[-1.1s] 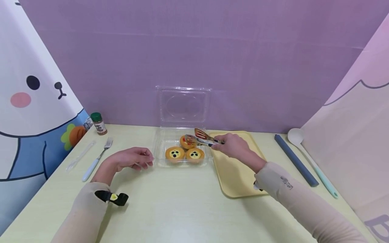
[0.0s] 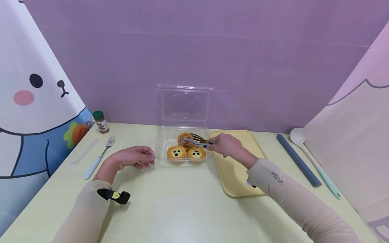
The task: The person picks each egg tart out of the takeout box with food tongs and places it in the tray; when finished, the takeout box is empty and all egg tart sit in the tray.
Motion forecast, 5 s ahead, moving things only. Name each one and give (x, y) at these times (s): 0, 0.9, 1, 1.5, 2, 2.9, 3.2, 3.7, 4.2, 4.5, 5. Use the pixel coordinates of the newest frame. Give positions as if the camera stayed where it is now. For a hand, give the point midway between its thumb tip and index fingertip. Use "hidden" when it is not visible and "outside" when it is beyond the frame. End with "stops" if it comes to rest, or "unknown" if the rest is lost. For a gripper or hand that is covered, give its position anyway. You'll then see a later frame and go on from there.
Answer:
metal food tongs: (201, 142) (200, 142) (199, 142) (202, 140) (202, 138) (209, 135) (212, 135) (220, 136) (231, 134) (236, 135) (246, 137)
egg tart with red fruit: (186, 140) (184, 140) (184, 140) (186, 136) (186, 135) (193, 131) (197, 130) (205, 130) (217, 128) (222, 128) (233, 130)
right hand: (207, 144) (204, 145) (204, 145) (206, 143) (208, 142) (216, 140) (219, 140) (230, 141) (241, 141) (247, 142) (256, 144)

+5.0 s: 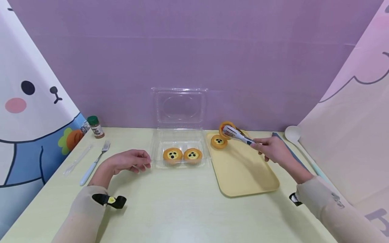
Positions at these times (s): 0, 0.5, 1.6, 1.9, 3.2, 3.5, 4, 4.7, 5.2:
metal food tongs: (241, 136) (248, 140) (251, 146) (250, 146) (253, 143) (253, 143) (253, 143) stops
egg tart with red fruit: (227, 130) (234, 134) (239, 140) (237, 141) stops
right hand: (251, 143) (257, 146) (261, 152) (259, 153) (261, 148) stops

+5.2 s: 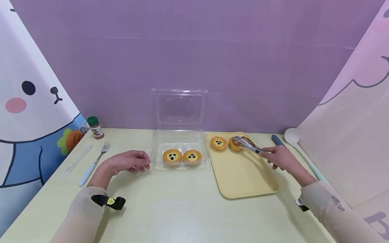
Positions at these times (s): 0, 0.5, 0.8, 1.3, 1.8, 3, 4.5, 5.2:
metal food tongs: (250, 146) (252, 144) (252, 140) (244, 136) (225, 135) (194, 151) (187, 150) (185, 150)
right hand: (260, 151) (260, 149) (260, 146) (252, 141) (234, 140) (200, 152) (193, 151) (192, 151)

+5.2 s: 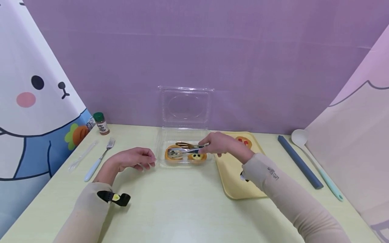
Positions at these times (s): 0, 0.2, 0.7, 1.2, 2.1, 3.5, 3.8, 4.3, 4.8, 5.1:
metal food tongs: (190, 148) (190, 149) (189, 151) (186, 152) (189, 149) (237, 146) (243, 149) (245, 158) (244, 162) (244, 162)
egg tart with dark berries: (174, 154) (175, 154) (173, 155) (171, 156) (171, 150) (221, 141) (226, 144) (229, 154) (229, 157) (228, 158)
right hand: (197, 150) (197, 151) (197, 152) (195, 153) (197, 151) (250, 153) (256, 157) (257, 165) (256, 169) (256, 169)

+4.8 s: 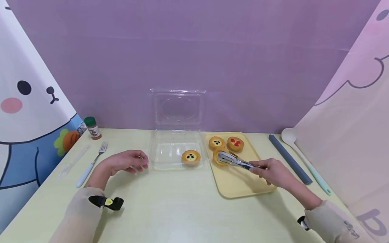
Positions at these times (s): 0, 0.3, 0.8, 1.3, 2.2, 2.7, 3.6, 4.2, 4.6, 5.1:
metal food tongs: (237, 161) (237, 161) (236, 162) (236, 161) (241, 159) (240, 160) (240, 160) (240, 159) (242, 154) (233, 147)
right hand: (248, 167) (248, 168) (247, 168) (248, 167) (250, 163) (249, 164) (248, 163) (249, 164) (251, 159) (243, 154)

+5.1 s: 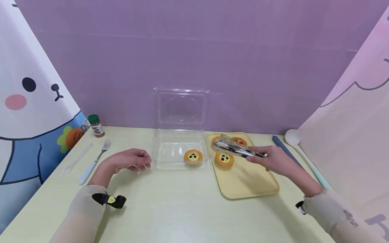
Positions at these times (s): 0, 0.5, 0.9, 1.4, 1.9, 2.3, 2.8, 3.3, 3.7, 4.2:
metal food tongs: (236, 148) (216, 149) (212, 150) (210, 149) (208, 149) (209, 149) (207, 151) (206, 151) (202, 152) (201, 153)
right hand: (246, 154) (225, 154) (218, 153) (217, 152) (216, 151) (216, 151) (215, 152) (214, 152) (212, 154) (210, 154)

